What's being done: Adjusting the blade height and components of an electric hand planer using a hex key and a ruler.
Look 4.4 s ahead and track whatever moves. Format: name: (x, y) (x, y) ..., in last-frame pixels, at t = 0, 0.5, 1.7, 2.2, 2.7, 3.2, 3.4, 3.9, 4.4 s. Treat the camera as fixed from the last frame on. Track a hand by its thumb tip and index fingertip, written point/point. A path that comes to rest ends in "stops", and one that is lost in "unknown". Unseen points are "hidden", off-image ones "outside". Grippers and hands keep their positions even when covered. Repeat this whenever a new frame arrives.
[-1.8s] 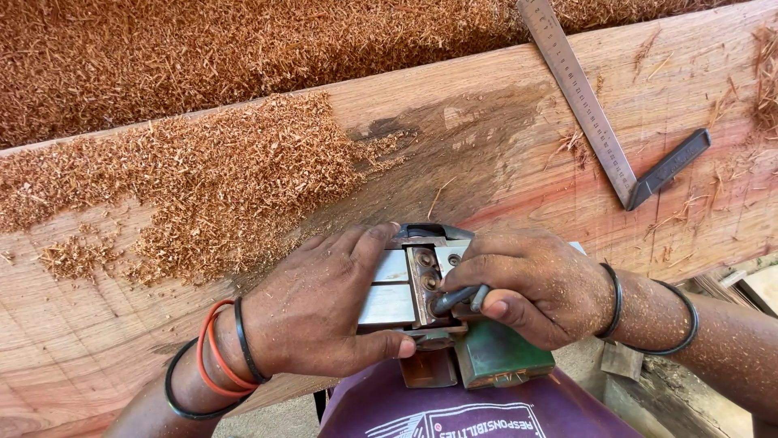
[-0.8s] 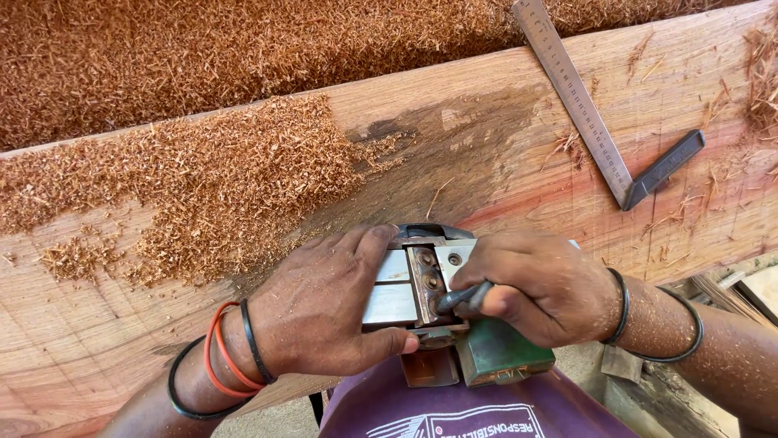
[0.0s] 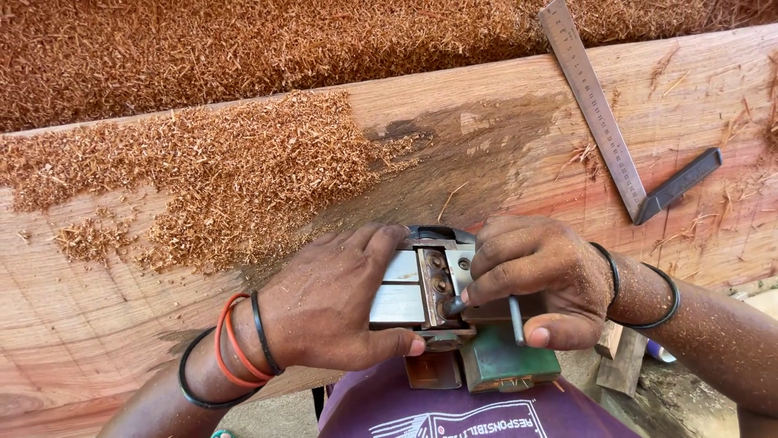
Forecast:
metal T-handle hex wrench: (483, 303) (481, 306) (471, 298) (469, 297) (467, 296) (482, 290) (489, 293) (484, 303) (484, 302)
left hand: (418, 348)/(400, 239) (416, 353)/(399, 238) (418, 342)/(399, 232) (420, 340)/(395, 226) (419, 339)/(392, 223) (404, 357)/(397, 242) (376, 347)/(386, 255) (382, 341)/(387, 250) (407, 353)/(390, 228)
right hand: (534, 339)/(473, 301) (537, 350)/(470, 307) (483, 308)/(461, 285) (475, 292)/(462, 274) (472, 291)/(461, 270) (508, 309)/(479, 281) (522, 308)/(483, 279) (520, 331)/(476, 295) (519, 350)/(471, 299)

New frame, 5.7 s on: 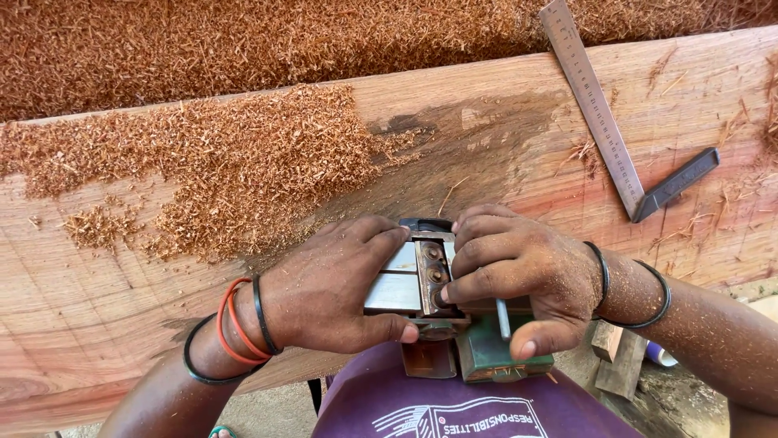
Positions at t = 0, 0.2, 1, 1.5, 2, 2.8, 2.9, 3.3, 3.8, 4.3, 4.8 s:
metal T-handle hex wrench: (477, 296) (478, 295) (484, 294) (476, 247) (464, 248) (462, 251) (465, 250) (478, 273) (476, 279) (463, 268) (462, 263)
left hand: (411, 341)/(401, 231) (410, 339)/(400, 231) (416, 341)/(402, 237) (416, 343)/(403, 240) (419, 343)/(406, 242) stops
right hand: (519, 357)/(452, 300) (522, 354)/(459, 298) (526, 356)/(467, 298) (499, 279)/(460, 249) (487, 259)/(452, 246) (473, 258)/(452, 239) (482, 258)/(458, 241) (514, 308)/(465, 267) (507, 306)/(461, 273) (474, 258)/(468, 261) (465, 248)/(466, 238)

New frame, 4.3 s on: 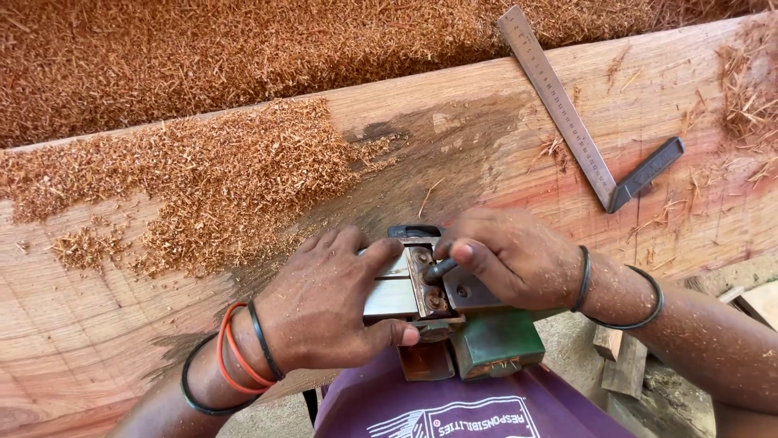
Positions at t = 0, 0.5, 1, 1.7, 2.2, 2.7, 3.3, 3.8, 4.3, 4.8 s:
metal T-handle hex wrench: (446, 265) (445, 261) (446, 241) (446, 245) (456, 245) (456, 274) (450, 268) (460, 269) stops
right hand: (455, 255)/(452, 259) (446, 246)/(449, 237) (478, 245)/(444, 235) (460, 248)/(440, 243) (485, 250)/(455, 246) (486, 299)/(446, 276) (463, 272)/(446, 266) (490, 293)/(451, 265) (504, 299)/(451, 275) (506, 306)/(448, 276)

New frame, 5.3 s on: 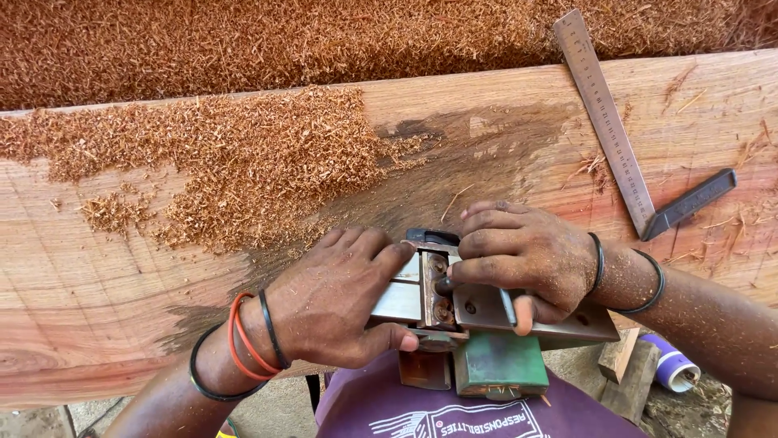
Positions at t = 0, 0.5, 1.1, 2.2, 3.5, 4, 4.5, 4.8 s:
metal T-handle hex wrench: (475, 283) (476, 284) (474, 283) (486, 255) (463, 259) (475, 281) stops
right hand: (515, 344)/(456, 271) (504, 341)/(449, 267) (506, 346)/(445, 267) (508, 302)/(466, 258) (475, 266)/(462, 251) (509, 299)/(467, 275) (508, 310)/(462, 286) (503, 313)/(455, 283)

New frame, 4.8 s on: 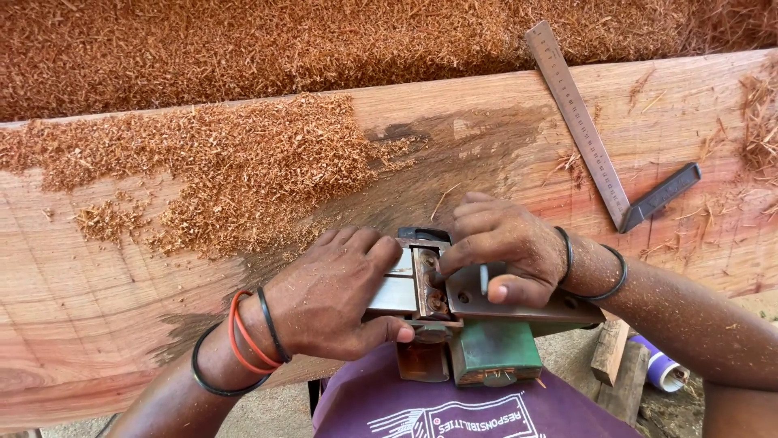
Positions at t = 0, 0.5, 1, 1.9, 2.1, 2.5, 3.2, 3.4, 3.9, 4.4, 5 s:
green electric hand planer: (452, 302) (453, 302) (453, 303) (456, 304) (454, 304) (453, 304) (452, 302) (452, 301) (456, 308) (470, 313) (477, 332)
metal T-handle hex wrench: (462, 274) (444, 268) (457, 275) (459, 275) (478, 295) (473, 304) (458, 298) (457, 300) (472, 314) (647, 332) (697, 412)
left hand: (410, 337)/(388, 255) (414, 337)/(384, 259) (414, 337)/(383, 260) (414, 338)/(386, 259) (413, 338)/(387, 260) (414, 336)/(385, 261) (412, 331)/(383, 258) (413, 330)/(385, 256) (415, 332)/(382, 259) (419, 351)/(439, 292) (431, 350)/(438, 290)
right hand: (492, 295)/(446, 274) (455, 272)/(448, 268) (477, 280)/(456, 273) (470, 276)/(454, 268) (506, 309)/(465, 287) (506, 328)/(459, 297) (474, 286)/(458, 289) (463, 270)/(459, 282) (459, 274)/(467, 279) (536, 150)/(540, 160) (576, 180)/(597, 166)

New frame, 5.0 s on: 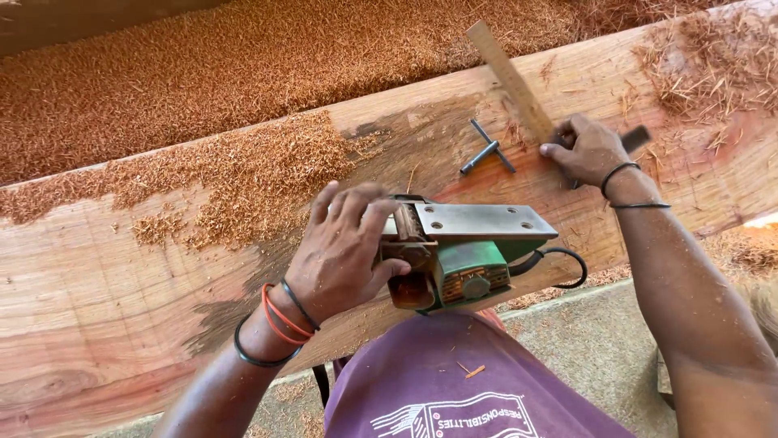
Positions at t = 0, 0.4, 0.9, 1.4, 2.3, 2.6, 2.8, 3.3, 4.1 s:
green electric hand planer: (438, 243) (432, 227) (424, 223) stops
steel try square ruler with black handle: (524, 101) (513, 74) (411, 166) (406, 170) stops
left hand: (404, 267)/(395, 211) (399, 253)/(395, 223) (393, 247)/(393, 214) stops
right hand: (548, 148)/(565, 133) (542, 127)/(548, 109) (463, 168)/(449, 151) (459, 173)/(445, 156) stops

